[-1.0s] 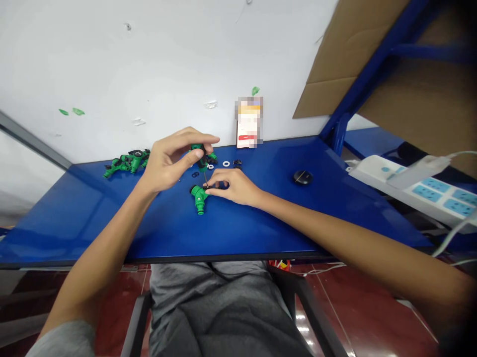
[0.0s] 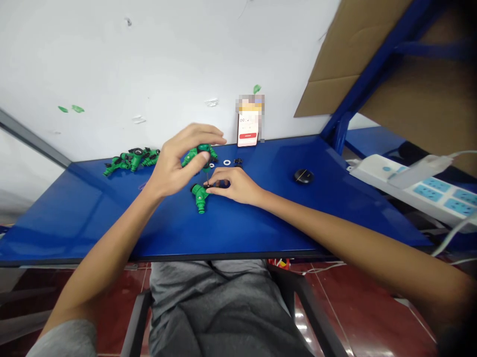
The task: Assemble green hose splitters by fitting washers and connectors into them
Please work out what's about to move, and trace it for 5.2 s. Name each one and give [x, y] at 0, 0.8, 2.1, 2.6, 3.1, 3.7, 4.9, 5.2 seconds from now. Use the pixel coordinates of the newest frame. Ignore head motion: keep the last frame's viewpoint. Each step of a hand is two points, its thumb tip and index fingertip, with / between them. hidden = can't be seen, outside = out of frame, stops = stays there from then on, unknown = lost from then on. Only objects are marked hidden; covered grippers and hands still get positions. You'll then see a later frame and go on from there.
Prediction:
left hand: [217, 153]/[229, 144] [213, 150]/[228, 143] [217, 151]/[223, 143] [212, 146]/[217, 136] [217, 152]/[223, 143] [219, 153]/[224, 143] [217, 148]/[226, 144] [222, 153]/[219, 138]

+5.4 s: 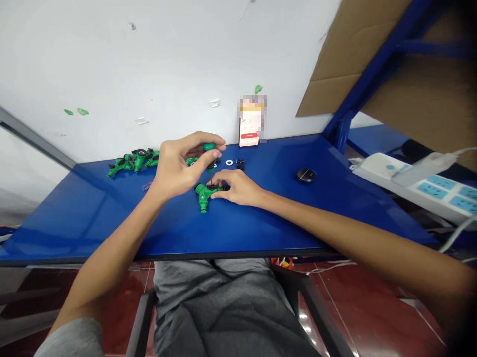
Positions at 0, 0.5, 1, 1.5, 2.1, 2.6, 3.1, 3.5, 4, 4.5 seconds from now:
green and black screwdriver: [209, 154] [207, 153] [207, 155] [190, 149] [173, 161] [177, 160] [187, 164] [201, 166] stops
green Y-shaped hose splitter: [206, 193] [204, 192] [205, 193] [212, 190] [218, 188] stops
small black valve knob: [241, 163] [241, 163] [241, 163] [241, 163] [241, 163] [241, 163] [241, 160] [228, 151] [219, 159] [217, 161]
left hand: [225, 150]/[225, 146] [222, 152]/[226, 142] [221, 155]/[232, 144] [196, 144]/[200, 143] [176, 166]/[180, 168] [182, 162]/[183, 166] [192, 165]/[195, 169] [215, 166]/[221, 158] [219, 166]/[223, 157] [220, 164]/[222, 164]
right hand: [210, 198]/[208, 188] [210, 197]/[209, 188] [210, 197]/[209, 188] [216, 196]/[212, 179] [217, 198]/[208, 179] [249, 158]/[241, 154] [246, 162]/[240, 161] [231, 158]/[231, 155] [226, 165]/[227, 161] [225, 168]/[223, 165]

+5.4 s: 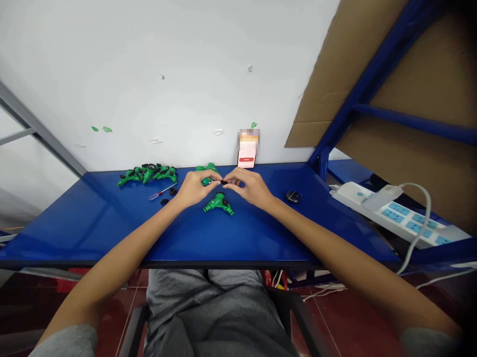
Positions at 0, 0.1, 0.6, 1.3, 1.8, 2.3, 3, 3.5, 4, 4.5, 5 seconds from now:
small black valve knob: [224, 182] [223, 181] [224, 175] [222, 177] [223, 181] [219, 183] [215, 184] [213, 192] [217, 192] hidden hidden
left hand: [219, 182]/[222, 180] [219, 181]/[222, 180] [224, 181]/[223, 173] [220, 180]/[220, 175] [208, 191]/[211, 190] [219, 186]/[222, 183] [214, 186]/[216, 182] [210, 193]/[214, 195] [215, 191]/[216, 192] [216, 194]/[221, 196] [216, 194]/[220, 196]
right hand: [224, 185]/[223, 180] [224, 184]/[224, 179] [224, 179]/[223, 174] [221, 183]/[222, 175] [222, 186]/[223, 179] [221, 187]/[220, 178] [224, 190]/[223, 184] [220, 208]/[217, 195] [221, 204]/[218, 192] stops

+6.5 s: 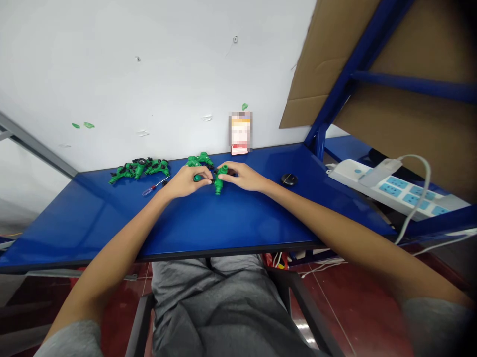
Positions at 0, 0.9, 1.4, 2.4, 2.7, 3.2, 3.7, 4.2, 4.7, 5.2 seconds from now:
green Y-shaped hose splitter: [221, 177] [231, 165] [230, 169] [228, 174] [227, 176] [230, 168] [233, 169] [232, 173] [233, 166] [230, 166]
small black valve knob: [213, 178] [216, 170] [222, 174] [222, 176] [219, 178] [220, 174] [222, 177] [223, 174] stops
left hand: [212, 182]/[212, 182] [216, 171]/[215, 170] [218, 175]/[223, 176] [215, 179]/[222, 179] [214, 184]/[217, 182] [217, 176]/[217, 174] [225, 172]/[219, 176] [227, 174]/[220, 175] [224, 172]/[218, 172] [220, 174]/[219, 172]
right hand: [217, 178]/[215, 175] [229, 154]/[219, 161] [229, 154]/[222, 166] [222, 155]/[218, 174] [219, 157]/[220, 178] [227, 154]/[220, 168] [226, 165]/[224, 164] [230, 174]/[222, 167] [232, 163]/[224, 160] [230, 156]/[219, 158]

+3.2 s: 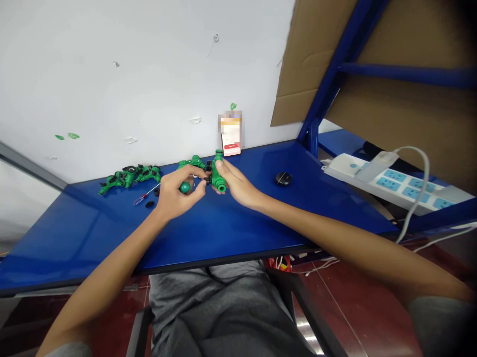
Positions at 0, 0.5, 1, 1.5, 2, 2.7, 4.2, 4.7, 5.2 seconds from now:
green and black screwdriver: [186, 186] [189, 183] [187, 183] [187, 183] [187, 184] [187, 187] [187, 183] [179, 180] [180, 180]
green Y-shaped hose splitter: [218, 173] [220, 173] [220, 178] [221, 170] [219, 170] [217, 173] [212, 173] [206, 194] [208, 196]
small black valve knob: [208, 179] [210, 182] [211, 179] [211, 177] [210, 177] [210, 180] hidden [203, 198] [202, 200]
left hand: [204, 181]/[205, 180] [213, 177]/[207, 181] [215, 179]/[209, 180] [211, 177]/[207, 177] [208, 179]/[207, 177] [207, 181]/[211, 181] [201, 180]/[208, 180] [183, 182]/[190, 181] [192, 185]/[194, 186]
right hand: [214, 158]/[209, 172] [212, 170]/[212, 168] [216, 179]/[210, 171] [218, 168]/[213, 163] [217, 159]/[207, 162] [213, 159]/[211, 174] [208, 174]/[208, 167] [209, 197]/[212, 191] [212, 200]/[214, 194]

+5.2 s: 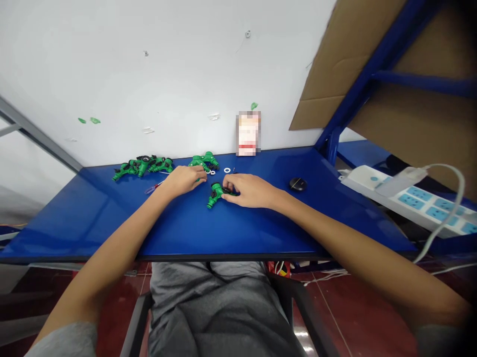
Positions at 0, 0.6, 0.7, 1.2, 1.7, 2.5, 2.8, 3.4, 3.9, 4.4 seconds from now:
green and black screwdriver: [193, 174] [197, 174] [197, 175] [199, 178] [194, 164] [195, 158] [195, 158] [198, 163] [204, 157] [208, 158]
left hand: [204, 180]/[205, 182] [212, 182]/[212, 186] [211, 183]/[212, 186] [213, 186]/[213, 187] [201, 171]/[208, 167] [202, 160]/[194, 152] [203, 161]/[195, 152] [203, 168]/[197, 162] [216, 145]/[213, 151] [220, 151]/[223, 148]
right hand: [223, 197]/[225, 191] [224, 194]/[225, 187] [224, 194]/[225, 188] [224, 193]/[226, 188] [224, 194]/[225, 187] [212, 189]/[210, 189] stops

